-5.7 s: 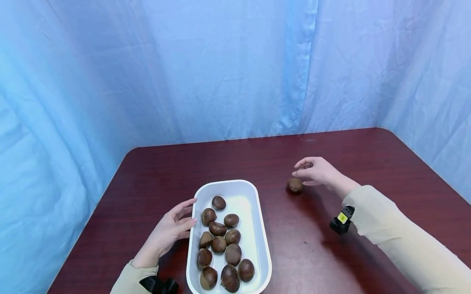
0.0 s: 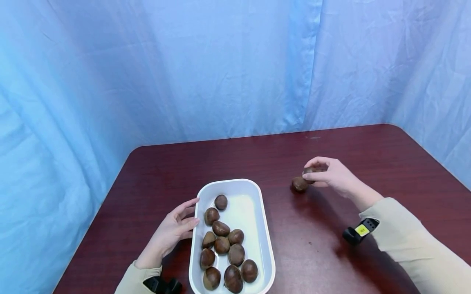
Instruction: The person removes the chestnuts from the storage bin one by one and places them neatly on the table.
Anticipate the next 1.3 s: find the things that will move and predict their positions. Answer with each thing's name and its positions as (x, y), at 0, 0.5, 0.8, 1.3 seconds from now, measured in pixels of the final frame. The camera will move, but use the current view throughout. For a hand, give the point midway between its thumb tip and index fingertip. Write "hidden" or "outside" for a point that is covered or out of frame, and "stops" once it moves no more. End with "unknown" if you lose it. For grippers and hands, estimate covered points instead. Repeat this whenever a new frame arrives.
brown chestnut: (311, 175) (324, 179) (320, 180) (319, 183)
right hand: (306, 173) (319, 179) (315, 180) (314, 183)

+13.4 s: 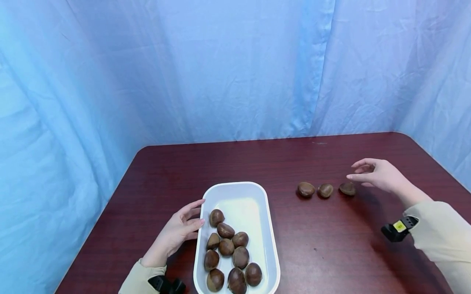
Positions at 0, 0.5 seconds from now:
right hand: (350, 172) (330, 175)

